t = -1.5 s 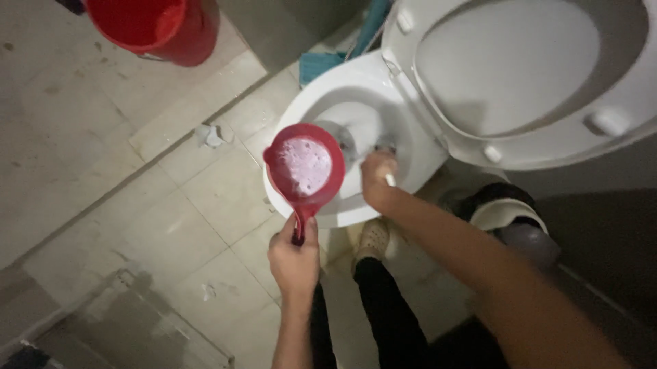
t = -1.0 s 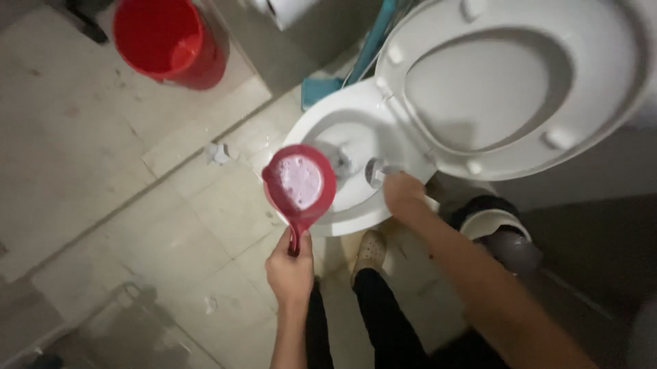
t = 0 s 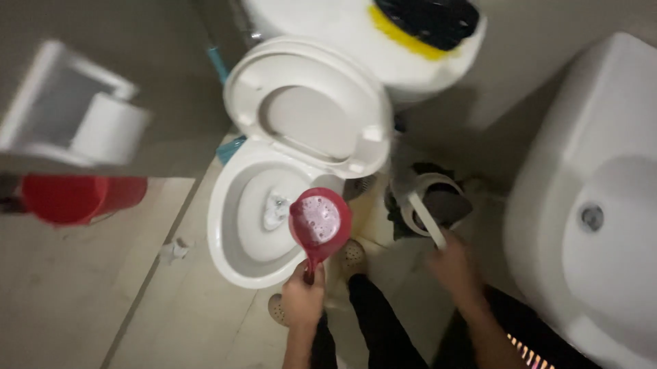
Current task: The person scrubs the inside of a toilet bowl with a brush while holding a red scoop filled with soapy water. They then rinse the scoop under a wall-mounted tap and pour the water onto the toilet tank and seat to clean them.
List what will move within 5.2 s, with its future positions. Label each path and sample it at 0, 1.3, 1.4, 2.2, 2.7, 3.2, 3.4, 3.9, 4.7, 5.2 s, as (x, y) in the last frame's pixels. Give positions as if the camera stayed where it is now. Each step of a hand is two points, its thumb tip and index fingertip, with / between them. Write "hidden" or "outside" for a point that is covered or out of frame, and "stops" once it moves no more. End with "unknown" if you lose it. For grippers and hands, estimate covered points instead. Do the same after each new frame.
red plastic scoop: (320, 221) (385, 205) (385, 204) (388, 203) (381, 206) (330, 278) (266, 358) (174, 276) (182, 235) (175, 215)
white toilet brush: (421, 210) (402, 137) (401, 136) (411, 117) (402, 87) stops
left hand: (319, 264)/(310, 258) (376, 238)/(372, 231) (377, 237)/(371, 234) (377, 238)/(370, 234) (373, 255)/(363, 254) outside outside (188, 339)/(185, 329) (232, 282)/(200, 262) (229, 282)/(194, 251)
right hand: (433, 250)/(436, 231) (405, 137)/(409, 133) (404, 136)/(408, 130) (392, 135)/(393, 128) (431, 190)/(423, 180) (469, 257)/(455, 237) (460, 284)/(441, 260) (317, 237)/(305, 228) (310, 229)/(297, 223) (300, 223)/(285, 218)

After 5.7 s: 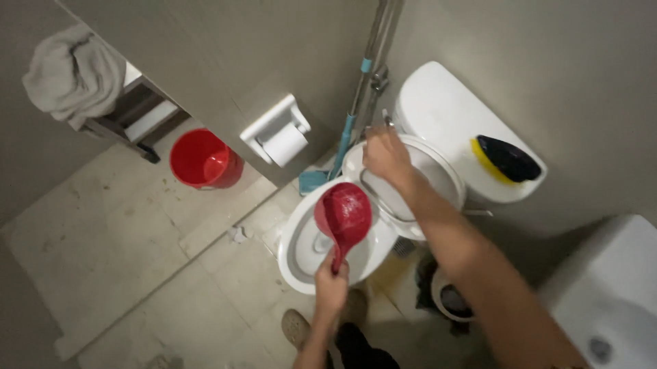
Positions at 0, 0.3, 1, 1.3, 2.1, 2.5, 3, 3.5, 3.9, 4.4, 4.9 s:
red plastic scoop: (344, 213) (329, 214) (316, 232) (316, 233) (257, 249) (134, 246) (62, 192) (6, 83) outside outside outside
chrome flush lever: (388, 120) (386, 115) (374, 129) stops
left hand: (343, 263)/(337, 245) (330, 263)/(323, 244) (318, 282)/(312, 263) (319, 278)/(312, 263) (250, 295)/(255, 285) (130, 293)/(146, 295) (71, 241)/(91, 240) (14, 140)/(26, 134) outside outside outside
right hand: (370, 149)/(372, 140) (356, 125)/(368, 116) (352, 143)/(358, 140) (354, 204)/(350, 193) (291, 271)/(288, 269) (199, 263)/(199, 259) (118, 194)/(114, 189) outside outside outside outside

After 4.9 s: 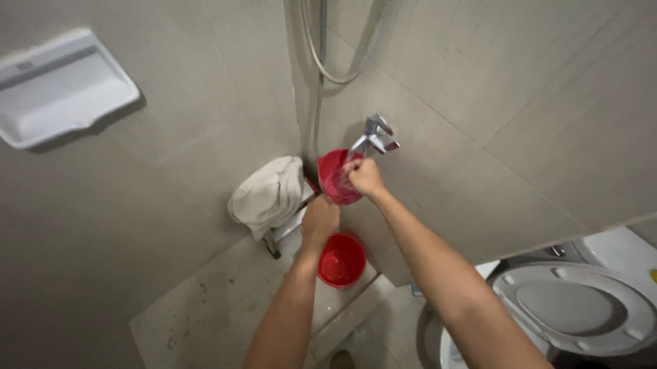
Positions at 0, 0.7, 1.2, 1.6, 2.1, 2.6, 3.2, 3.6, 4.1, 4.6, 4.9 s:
red plastic scoop: (340, 176) (337, 171) (343, 175) (346, 182) (342, 179) (342, 180) (349, 199) (358, 238) (437, 316) outside outside
left hand: (331, 197)/(332, 202) (326, 194)/(327, 201) (332, 198)/(332, 199) (334, 199)/(333, 206) (336, 198)/(332, 204) (337, 200)/(331, 207) (343, 224)/(334, 220) (350, 270)/(336, 266) (432, 350)/(423, 346) outside outside
right hand: (352, 170)/(346, 171) (349, 169)/(345, 168) (354, 169)/(349, 167) (362, 177)/(356, 166) (361, 180)/(355, 170) (361, 181)/(356, 174) (375, 212)/(368, 206) (376, 258)/(365, 266) (426, 341)/(413, 341) outside outside

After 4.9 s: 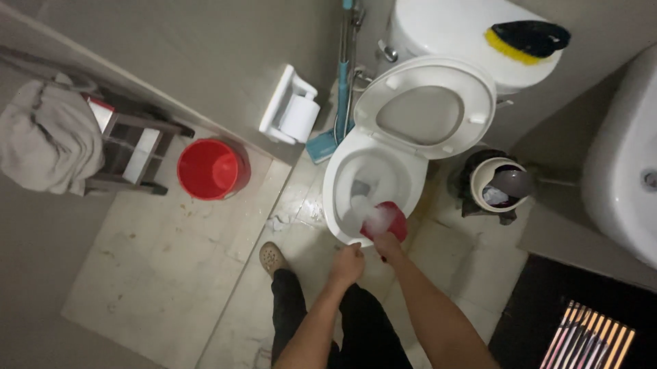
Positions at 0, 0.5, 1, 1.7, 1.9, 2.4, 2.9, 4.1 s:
red plastic scoop: (384, 221) (392, 211) (368, 207) (114, 163) (75, 149) (94, 137) (79, 146) (160, 154)
red bucket: (212, 169) (212, 169) (212, 169) (212, 169) (212, 169) (212, 169) (212, 169) (230, 171)
left hand: (359, 253)/(361, 243) (355, 246)/(353, 236) (341, 246)/(338, 237) (130, 186)/(154, 185) (100, 170)/(118, 172) (118, 169)/(131, 170) (93, 175)/(115, 180) (165, 175)/(179, 181)
right hand: (377, 239)/(377, 250) (374, 246)/(385, 237) (363, 237)/(369, 230) (139, 183)/(145, 187) (96, 171)/(106, 179) (98, 175)/(108, 172) (141, 156)/(148, 159) (229, 187)/(236, 184)

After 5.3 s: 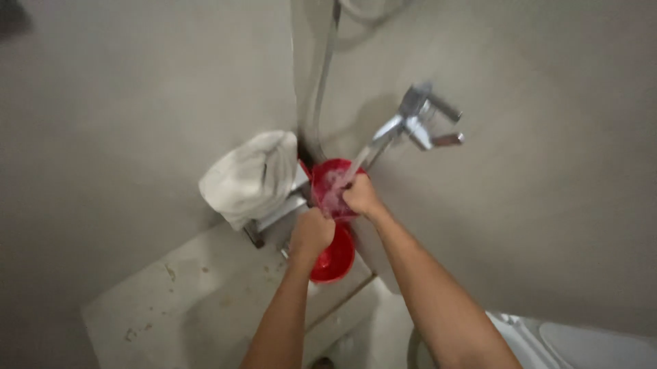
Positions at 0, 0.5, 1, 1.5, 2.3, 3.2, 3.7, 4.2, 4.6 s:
red plastic scoop: (337, 189) (341, 168) (357, 202) (373, 215) (384, 218) (399, 249) outside outside outside
left hand: (328, 217)/(324, 221) (325, 194)/(319, 206) (344, 238)/(336, 239) (371, 254)/(359, 251) (383, 259)/(364, 255) (399, 290)/(378, 287) outside outside outside
right hand: (346, 191)/(334, 184) (359, 170)/(348, 161) (394, 218)/(384, 188) (418, 267)/(413, 241) (440, 282)/(435, 261) (453, 308)/(444, 286) outside outside outside

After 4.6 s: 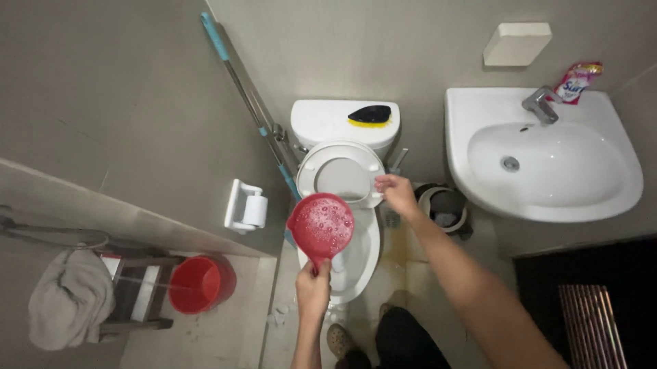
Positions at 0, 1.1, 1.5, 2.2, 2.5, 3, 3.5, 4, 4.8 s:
red plastic scoop: (321, 225) (361, 108) (364, 88) (375, 76) (378, 76) (368, 80) (343, 103) (318, 187) (315, 275)
black and yellow scrub brush: (370, 116) (360, 118) (357, 118) (376, 121) (381, 109) stops
white toilet seat and lid: (341, 176) (341, 176) (341, 176) (341, 176) (341, 176) (341, 176) (358, 186) (353, 217) (349, 247)
left hand: (326, 259)/(328, 267) (368, 128)/(359, 134) (369, 104)/(359, 117) (379, 88)/(368, 101) (380, 86)/(369, 100) (370, 93)/(361, 108) (350, 122)/(342, 133) (325, 211)/(319, 217) (319, 301)/(315, 302)
right hand: (380, 187)/(374, 180) (383, 117)/(361, 97) (369, 110)/(367, 97) (390, 118)/(382, 98) (395, 107)/(384, 83) (399, 104)/(384, 87) (368, 139)/(365, 131) (361, 230)/(357, 217) (362, 317)/(350, 297)

